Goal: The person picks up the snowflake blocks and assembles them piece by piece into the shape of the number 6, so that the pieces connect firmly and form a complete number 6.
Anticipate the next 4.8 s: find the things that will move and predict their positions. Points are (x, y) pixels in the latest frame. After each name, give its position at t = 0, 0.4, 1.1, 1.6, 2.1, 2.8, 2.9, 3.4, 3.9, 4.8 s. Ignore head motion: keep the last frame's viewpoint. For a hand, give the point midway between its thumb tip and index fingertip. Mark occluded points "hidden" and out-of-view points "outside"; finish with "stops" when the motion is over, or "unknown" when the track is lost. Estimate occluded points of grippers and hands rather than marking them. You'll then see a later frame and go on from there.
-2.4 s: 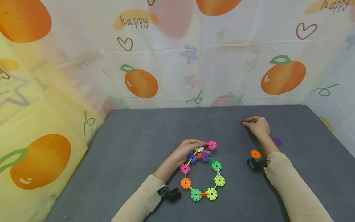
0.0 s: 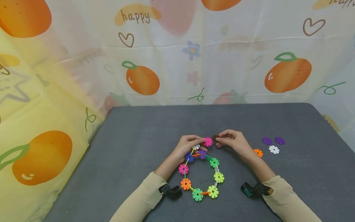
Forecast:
right hand: (213, 138) (212, 139) (212, 140) (211, 141) (211, 143) (209, 141) (210, 141) (210, 141) (210, 140) (208, 145)

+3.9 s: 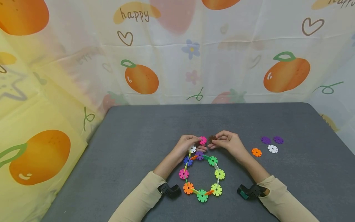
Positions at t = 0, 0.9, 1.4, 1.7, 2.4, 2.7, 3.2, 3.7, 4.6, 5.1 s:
left hand: (199, 140) (201, 141) (200, 141) (199, 141) (199, 140) (199, 140) (199, 140) (200, 141) (196, 137) (185, 150)

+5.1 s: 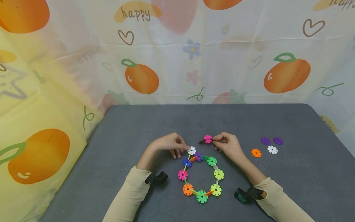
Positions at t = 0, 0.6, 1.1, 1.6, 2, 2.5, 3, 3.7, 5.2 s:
pink snowflake block: (208, 139) (211, 138) (207, 140) (203, 142) (206, 143) (203, 144) (206, 142) (217, 135) (213, 143)
brown snowflake block: (214, 140) (217, 138) (212, 143) (211, 145) (210, 146) hidden hidden hidden hidden
brown snowflake block: (202, 142) (205, 138) (202, 138) (201, 138) (201, 138) (200, 139) (203, 140) (211, 135) (205, 145)
left hand: (185, 150) (188, 155) (195, 151) (198, 149) (195, 149) (192, 146) (192, 145) (193, 144) (195, 145)
right hand: (210, 142) (213, 139) (208, 138) (203, 144) (204, 140) (201, 142) (204, 141) (209, 136) (204, 145)

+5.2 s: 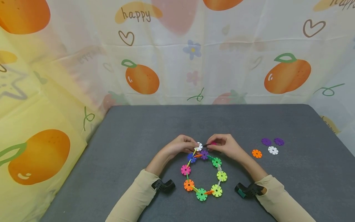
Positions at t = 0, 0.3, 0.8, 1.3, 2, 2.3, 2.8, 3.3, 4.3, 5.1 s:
multicolored snowflake block ring assembly: (204, 174) (204, 174) (204, 174) (203, 175) (201, 174) (201, 174) (201, 171) (201, 172) (206, 167) (204, 168)
pink snowflake block: (214, 144) (213, 144) (212, 144) (210, 146) (209, 145) (208, 145) (208, 142) (208, 146) (206, 139) (204, 138)
brown snowflake block: hidden hidden hidden hidden (214, 150) (214, 150) (213, 147) (214, 150) (212, 141) (210, 142)
brown snowflake block: (206, 146) (206, 146) (205, 146) (205, 147) (204, 145) (203, 145) (202, 142) (203, 145) (201, 138) (199, 138)
orange snowflake block: (257, 154) (257, 154) (257, 154) (257, 154) (257, 154) (257, 154) (257, 154) (256, 153) (223, 148) (217, 152)
left hand: (195, 146) (196, 146) (195, 147) (195, 147) (196, 145) (196, 144) (195, 139) (199, 141) (196, 139) (197, 136)
right hand: (204, 145) (204, 146) (204, 146) (202, 147) (205, 142) (218, 135) (242, 147) (249, 154) (219, 148) (212, 152)

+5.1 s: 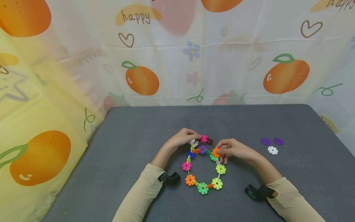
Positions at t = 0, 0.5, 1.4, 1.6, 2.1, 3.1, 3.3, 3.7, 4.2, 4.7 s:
pink snowflake block: (204, 139) (206, 140) (212, 140) (213, 138) (213, 139) (216, 142) (216, 140) (217, 137) (212, 137) (221, 133)
brown snowflake block: (210, 142) (211, 143) hidden hidden hidden hidden hidden hidden hidden (228, 139)
brown snowflake block: (199, 139) (201, 139) (206, 142) (207, 141) (208, 141) (211, 138) (211, 136) (211, 138) (206, 137) (199, 134)
orange snowflake block: (216, 152) (224, 142) hidden hidden hidden hidden (226, 144) stops
left hand: (197, 137) (192, 139) (199, 141) (198, 142) (198, 144) (197, 138) (193, 143) (195, 140) (203, 138) (197, 137)
right hand: (211, 152) (220, 140) (203, 142) (202, 142) (203, 142) (208, 137) (209, 135) (209, 136) (207, 135) (214, 132)

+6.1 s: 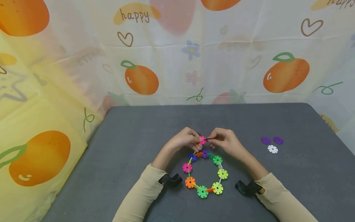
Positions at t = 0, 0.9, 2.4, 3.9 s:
pink snowflake block: (202, 140) (184, 137) hidden hidden
brown snowflake block: (210, 139) (221, 128) (210, 142) (209, 142)
left hand: (198, 141) (183, 137) (199, 143) (198, 143)
right hand: (205, 141) (218, 131) (208, 142) (206, 143)

